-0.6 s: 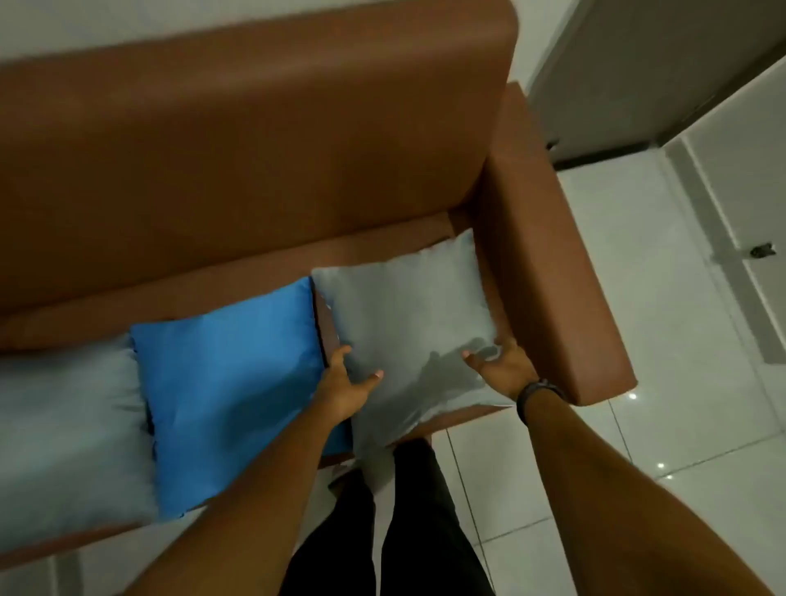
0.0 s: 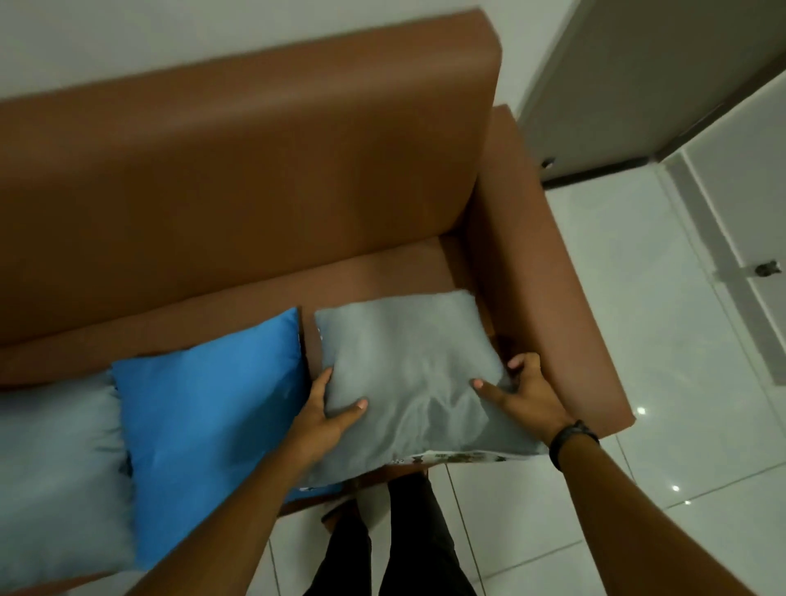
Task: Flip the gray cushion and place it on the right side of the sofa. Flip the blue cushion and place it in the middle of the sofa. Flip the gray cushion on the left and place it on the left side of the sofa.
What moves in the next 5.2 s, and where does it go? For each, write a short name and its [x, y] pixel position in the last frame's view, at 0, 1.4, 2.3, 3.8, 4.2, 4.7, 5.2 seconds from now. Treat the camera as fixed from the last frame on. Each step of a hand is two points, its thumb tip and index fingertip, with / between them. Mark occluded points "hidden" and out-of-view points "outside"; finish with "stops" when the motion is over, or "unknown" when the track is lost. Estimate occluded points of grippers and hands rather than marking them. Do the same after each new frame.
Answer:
gray cushion with cream floral front: [411, 381] [406, 220] [322, 246] stops
blue cushion with fan-patterned front: [215, 424] [215, 424] [240, 416] [219, 288] [223, 287] [217, 284] [217, 284]
gray cushion with cream floral front: [59, 479] [59, 479] [59, 479] [59, 479] [55, 471] [101, 451] outside
left hand: [368, 398]/[334, 364] [359, 275]/[330, 208] [160, 472]/[136, 456] [172, 366]/[123, 297] [85, 401]/[36, 379] outside outside
right hand: [472, 382]/[506, 369] [445, 250]/[499, 192] [268, 433]/[296, 409] [255, 332]/[264, 253] [205, 349]/[277, 320] [63, 530]/[90, 486] outside/[9, 421]

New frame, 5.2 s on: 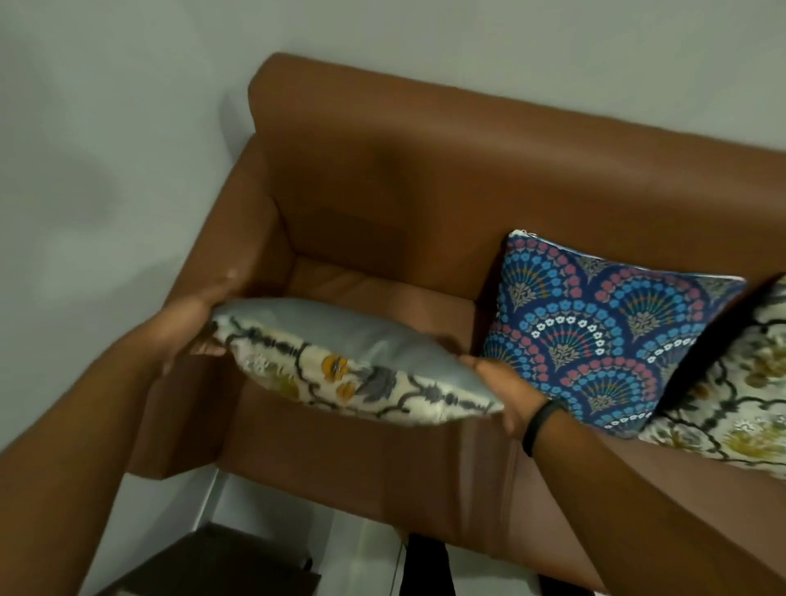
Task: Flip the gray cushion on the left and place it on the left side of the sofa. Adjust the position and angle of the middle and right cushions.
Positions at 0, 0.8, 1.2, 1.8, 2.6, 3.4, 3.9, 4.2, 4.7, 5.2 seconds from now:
gray cushion with cream floral front: [739, 399] [739, 399] [739, 399] [739, 399] [739, 399] [739, 399] [739, 399] [739, 399] outside outside
blue cushion with fan-patterned front: [596, 334] [596, 334] [596, 334] [596, 334] [596, 334] [575, 331] [560, 297] [568, 297] [584, 303] [584, 303]
gray cushion with cream floral front: [354, 360] [391, 271] [413, 278] [349, 269] [314, 263] [269, 288] stops
left hand: [236, 276]/[249, 298] [390, 325]/[395, 269] [366, 338]/[370, 258] [330, 322]/[236, 301] [316, 313]/[239, 325] [549, 354]/[510, 286] [534, 358]/[473, 317] [542, 365]/[512, 350] outside outside/[772, 327]
right hand: [454, 360]/[447, 368] [386, 332]/[394, 281] [400, 332]/[434, 263] [368, 289]/[365, 194] [342, 268]/[355, 178] [615, 353]/[660, 329] [599, 321]/[664, 255] [642, 336]/[711, 293] outside outside

